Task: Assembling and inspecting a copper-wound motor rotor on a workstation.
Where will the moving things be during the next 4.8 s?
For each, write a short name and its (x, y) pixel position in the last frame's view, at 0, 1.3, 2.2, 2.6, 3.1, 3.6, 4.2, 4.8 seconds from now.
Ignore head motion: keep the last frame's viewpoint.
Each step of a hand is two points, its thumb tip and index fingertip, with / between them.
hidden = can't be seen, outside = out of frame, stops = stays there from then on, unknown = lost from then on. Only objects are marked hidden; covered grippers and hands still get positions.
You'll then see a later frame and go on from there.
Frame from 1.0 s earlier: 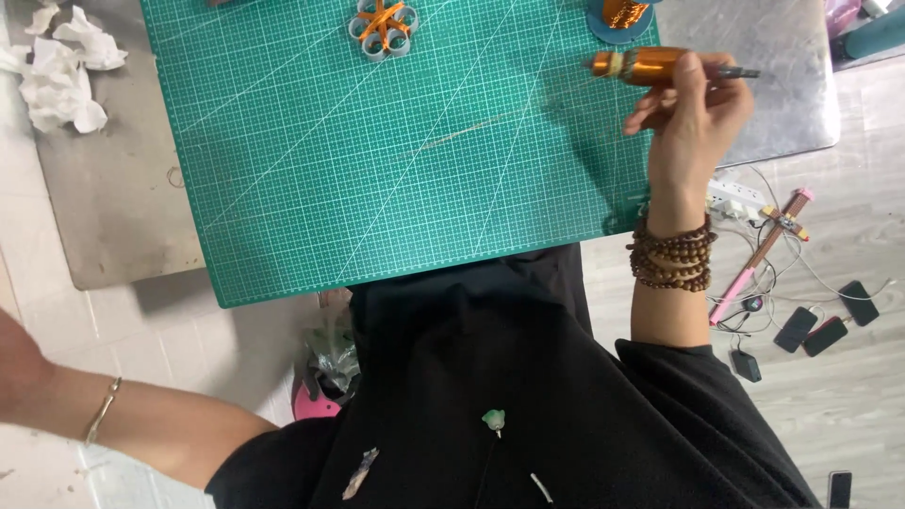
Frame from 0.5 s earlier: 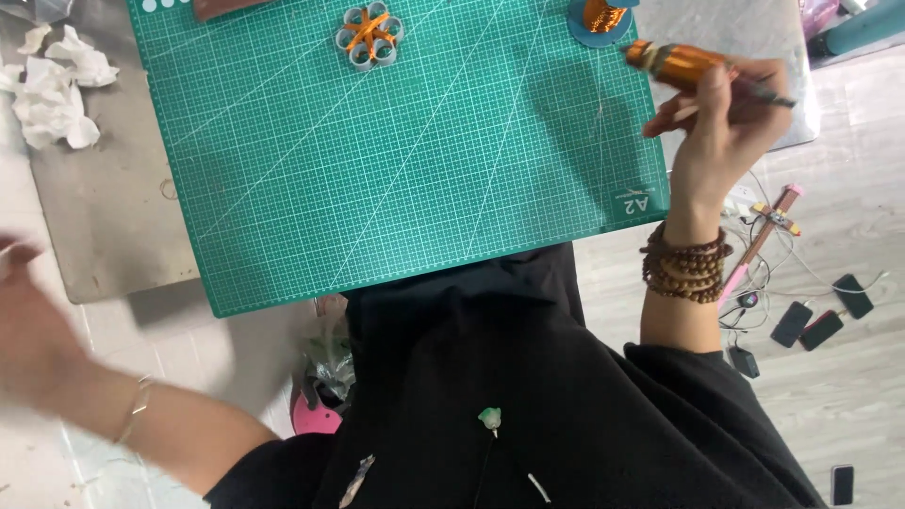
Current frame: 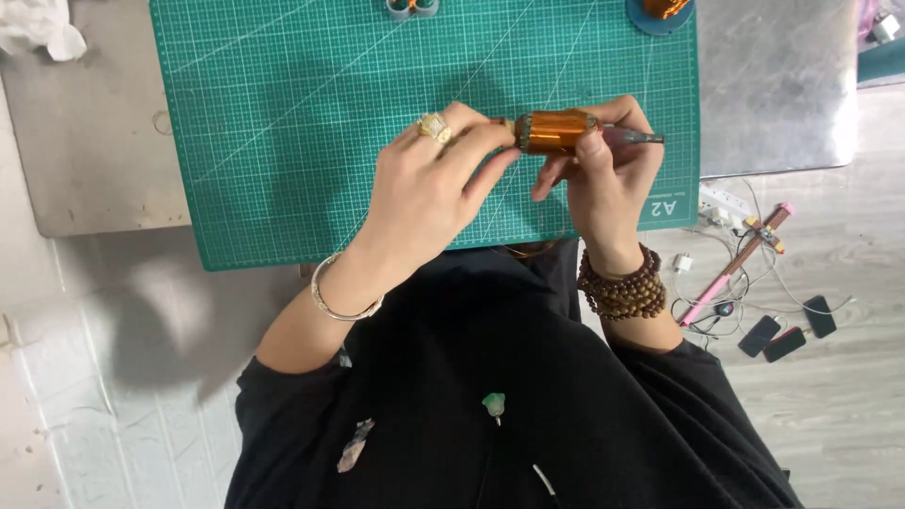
copper-wound motor rotor: (560, 133) (532, 169) (529, 166) (526, 164) (513, 158) (503, 147) (517, 135) (519, 138)
left hand: (516, 145)/(505, 135) (477, 174)/(477, 172) (525, 190)/(508, 183) (515, 185)/(500, 177) (497, 179)/(485, 180) (491, 167)/(488, 172) (505, 150)/(503, 154) (509, 165)/(504, 163)
right hand: (587, 133)/(577, 126) (580, 150)/(558, 166) (581, 163)/(558, 158) (578, 163)/(555, 160) (554, 153)/(538, 146) (543, 130)/(522, 138) (561, 128)/(538, 134) (568, 126)/(540, 130)

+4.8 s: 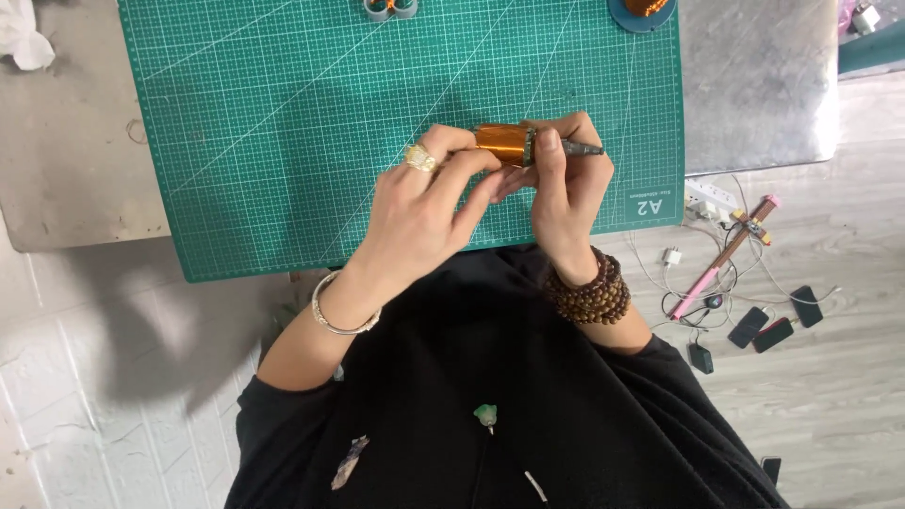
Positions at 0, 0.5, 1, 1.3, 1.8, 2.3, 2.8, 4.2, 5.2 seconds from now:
copper-wound motor rotor: (506, 144) (511, 142) (507, 142) (508, 146) (492, 152) (500, 151) (505, 130) (494, 131) (476, 136)
left hand: (497, 172)/(492, 170) (497, 174)/(495, 167) (508, 172)/(503, 169) (501, 170)/(497, 171) (477, 179)/(467, 181) (489, 173)/(484, 184) (504, 140)/(484, 157) (474, 156)/(467, 167) (469, 131)/(471, 150)
right hand: (555, 131)/(528, 135) (565, 136)/(537, 131) (550, 141)/(532, 138) (553, 136)/(527, 140) (538, 134)/(517, 155) (542, 125)/(520, 146) (534, 107)/(528, 141) (537, 109)/(518, 139) (506, 110)/(499, 131)

